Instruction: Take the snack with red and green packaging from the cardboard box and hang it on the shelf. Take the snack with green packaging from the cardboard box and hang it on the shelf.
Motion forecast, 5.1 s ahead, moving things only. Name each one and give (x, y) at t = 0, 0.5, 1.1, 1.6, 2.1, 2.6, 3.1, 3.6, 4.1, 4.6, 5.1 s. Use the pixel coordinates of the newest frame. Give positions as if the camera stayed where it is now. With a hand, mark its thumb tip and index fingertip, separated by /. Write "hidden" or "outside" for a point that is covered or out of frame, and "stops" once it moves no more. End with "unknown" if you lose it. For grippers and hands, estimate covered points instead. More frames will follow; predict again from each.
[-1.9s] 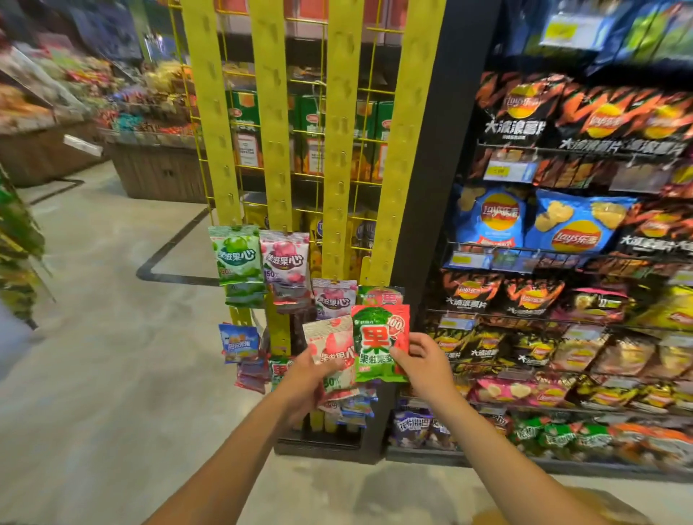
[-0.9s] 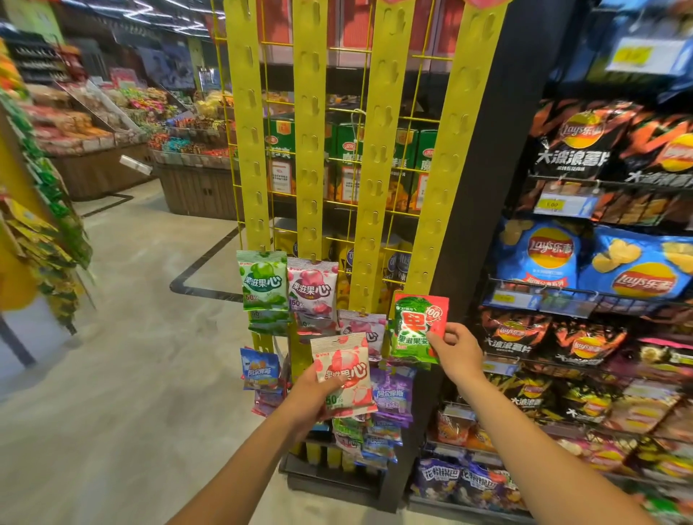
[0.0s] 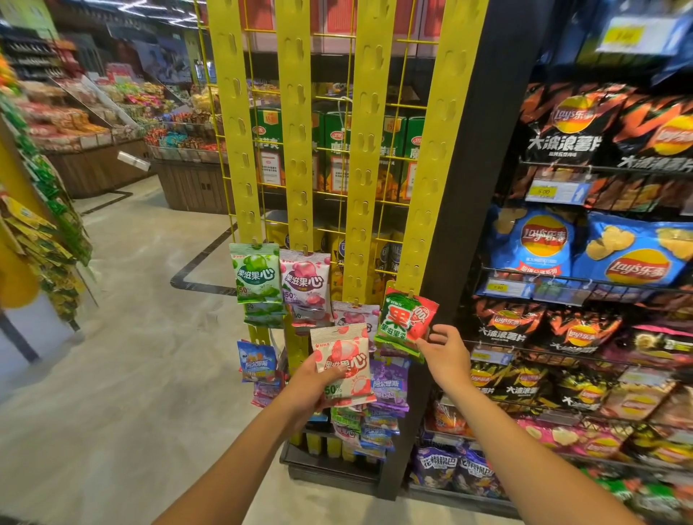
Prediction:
pink peach snack packet: (343, 365) (335, 324) (307, 241) (307, 263) (305, 262) (303, 258) (303, 258) hidden hidden hidden hidden
left hand: (345, 369)/(344, 356) (340, 328)/(336, 316) (293, 239)/(294, 237) (290, 260)/(281, 255) (292, 266)/(279, 254) (309, 302)/(298, 269) (429, 355)/(432, 315) (680, 493)/(673, 441) outside outside outside
right hand: (416, 338)/(432, 330) (364, 322)/(365, 316) (327, 254)/(331, 248) (319, 278)/(324, 273) (321, 277)/(327, 273) (347, 299)/(351, 284) (476, 355)/(479, 329) outside outside outside outside

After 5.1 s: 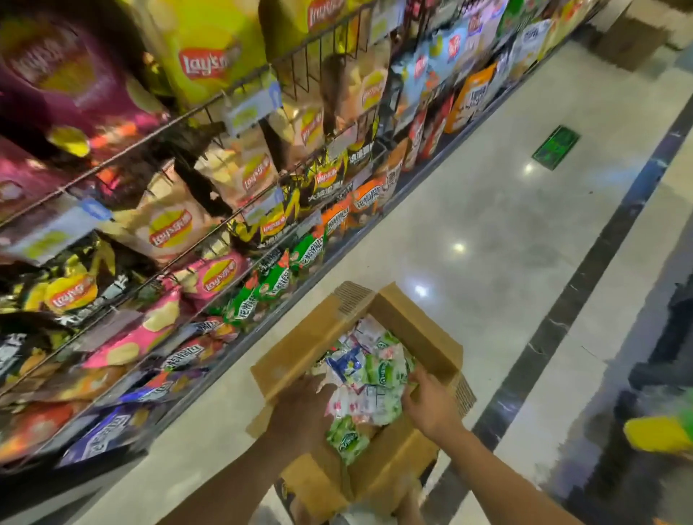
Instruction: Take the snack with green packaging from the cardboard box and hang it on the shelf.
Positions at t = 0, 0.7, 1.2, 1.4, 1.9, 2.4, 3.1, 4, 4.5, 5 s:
green apple snack packet: (386, 369) (386, 369) (380, 365) (389, 357) (391, 361) (397, 359) (400, 337) outside hidden hidden
green and pink guava snack packet: (348, 363) (348, 363) (348, 363) (350, 364) (348, 365) (352, 361) (327, 316) (282, 464) outside hidden
left hand: (328, 415)/(334, 385) (348, 373)/(341, 351) (348, 369)/(339, 352) (352, 368)/(340, 374) (369, 365)/(338, 367) (351, 368)/(347, 361) (338, 313)/(325, 327) outside unknown
right hand: (402, 395)/(405, 379) (387, 378)/(387, 356) (383, 373)/(386, 359) (390, 362)/(397, 356) (395, 371)/(398, 356) (401, 367)/(402, 353) (411, 337)/(412, 324) outside/(548, 397) unknown

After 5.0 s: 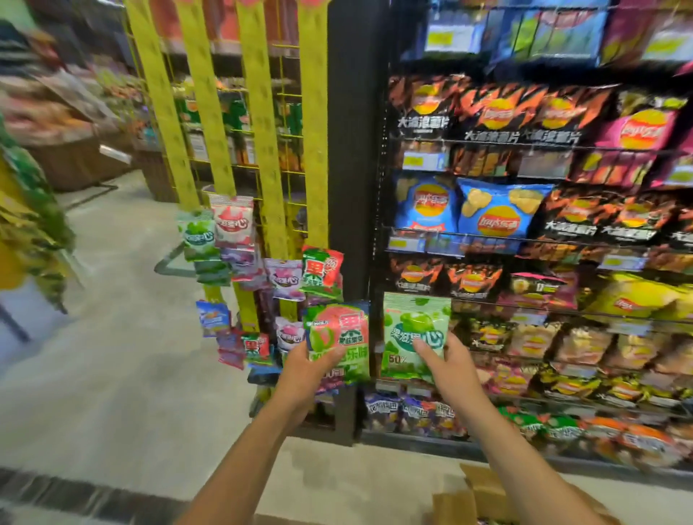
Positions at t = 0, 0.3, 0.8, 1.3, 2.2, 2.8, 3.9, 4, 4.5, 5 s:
green apple snack packet: (415, 337) (304, 325) (204, 312) (186, 268) (189, 215) stops
green and pink guava snack packet: (338, 342) (216, 341) (122, 340) (126, 287) (144, 251) (142, 253) (149, 265) (155, 263) (211, 262) (275, 260)
left hand: (346, 349)/(341, 338) (226, 343)/(230, 336) (129, 346)/(135, 338) (132, 292)/(134, 288) (147, 254)/(153, 254) (145, 256)/(150, 255) (151, 268)/(157, 267) (157, 267)/(163, 265) (210, 264)/(216, 261) (276, 263)/(281, 260)
right hand: (414, 340)/(416, 331) (301, 328)/(305, 322) (201, 314)/(205, 307) (180, 264)/(197, 258) (184, 212)/(194, 216) (186, 210)/(190, 214) (182, 260)/(196, 259) (184, 260)/(195, 259) (232, 265)/(237, 263) (291, 268)/(292, 266)

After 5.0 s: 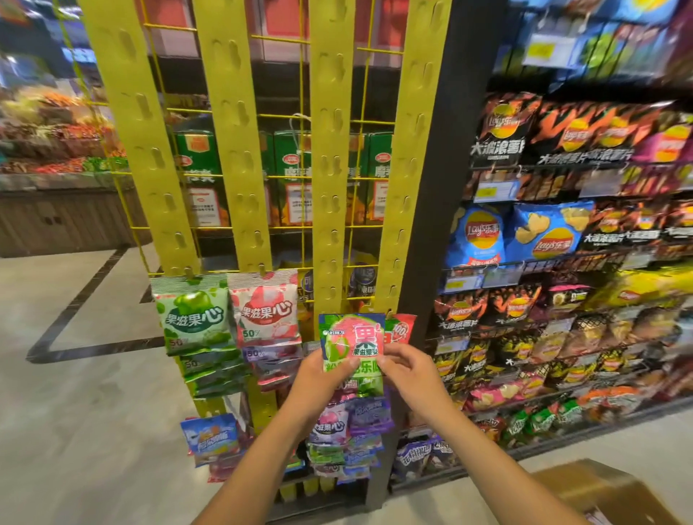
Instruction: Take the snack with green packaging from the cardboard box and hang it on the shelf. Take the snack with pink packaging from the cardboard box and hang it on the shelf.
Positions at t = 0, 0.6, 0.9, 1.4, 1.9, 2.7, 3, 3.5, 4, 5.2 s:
green and pink guava snack packet: (353, 353) (388, 331) (393, 314) (391, 328) (391, 325) (393, 327) (390, 323) (390, 323) (390, 323) hidden
left hand: (359, 357)/(359, 350) (380, 320)/(384, 326) (386, 300)/(389, 318) (376, 321)/(383, 336) (380, 313)/(375, 338) (376, 332)/(369, 328) (380, 354)/(365, 331) (398, 430)/(394, 367) outside/(537, 466) outside
right hand: (377, 358)/(374, 353) (412, 333)/(408, 330) (416, 315)/(410, 314) (413, 327)/(410, 326) (413, 323)/(409, 321) (415, 327)/(416, 326) (424, 343)/(426, 332) (449, 428)/(465, 376) outside/(645, 505) outside

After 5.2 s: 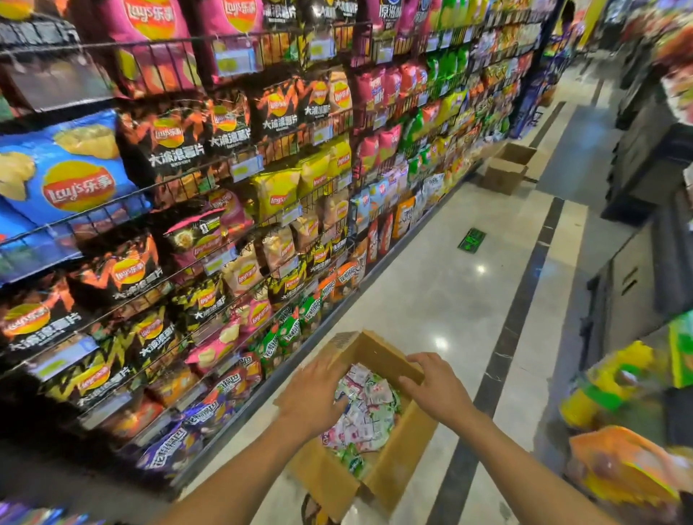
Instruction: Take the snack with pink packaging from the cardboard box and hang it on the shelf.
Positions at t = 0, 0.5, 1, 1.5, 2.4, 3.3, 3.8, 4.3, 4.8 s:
pink peach snack packet: hidden hidden (376, 381) (376, 381) (373, 381) (368, 361) (349, 299) (329, 288) (350, 293)
purple and white grape snack packet: hidden hidden hidden (346, 414) (347, 410) (339, 372) (337, 323) (314, 309) (318, 311)
left hand: (349, 395)/(345, 356) (338, 356)/(337, 333) (338, 396)/(336, 383) (330, 421)/(333, 412) (334, 413)/(334, 412) (342, 366)/(339, 370) (335, 316)/(341, 316) (323, 293)/(321, 307) (337, 303)/(329, 303)
right hand: (398, 378)/(407, 359) (386, 341)/(387, 344) (377, 378)/(378, 375) (371, 406)/(371, 402) (382, 394)/(384, 389) (373, 370)/(374, 372) (349, 311)/(346, 316) (338, 299)/(331, 296) (347, 305)/(349, 296)

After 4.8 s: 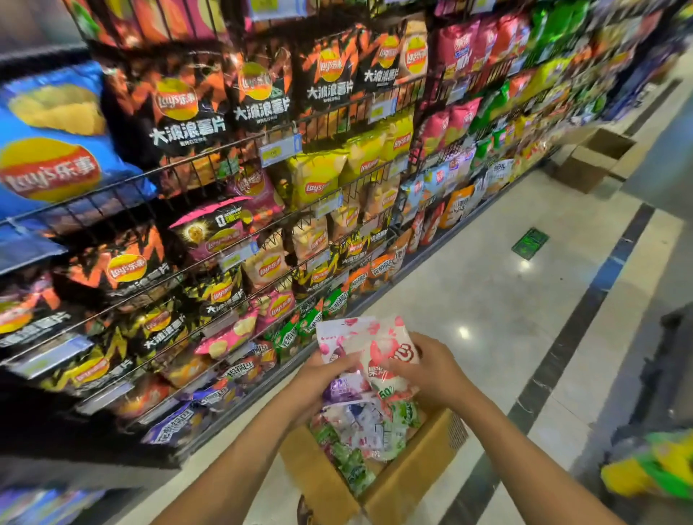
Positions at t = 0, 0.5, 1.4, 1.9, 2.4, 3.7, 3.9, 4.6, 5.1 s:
pink peach snack packet: (388, 355) (420, 424) outside hidden hidden hidden hidden hidden hidden
purple and white grape snack packet: (342, 358) (323, 451) outside hidden hidden hidden hidden hidden hidden
left hand: (368, 360)/(358, 350) (353, 474)/(324, 423) outside unknown
right hand: (381, 363)/(385, 347) (408, 415)/(407, 399) outside unknown

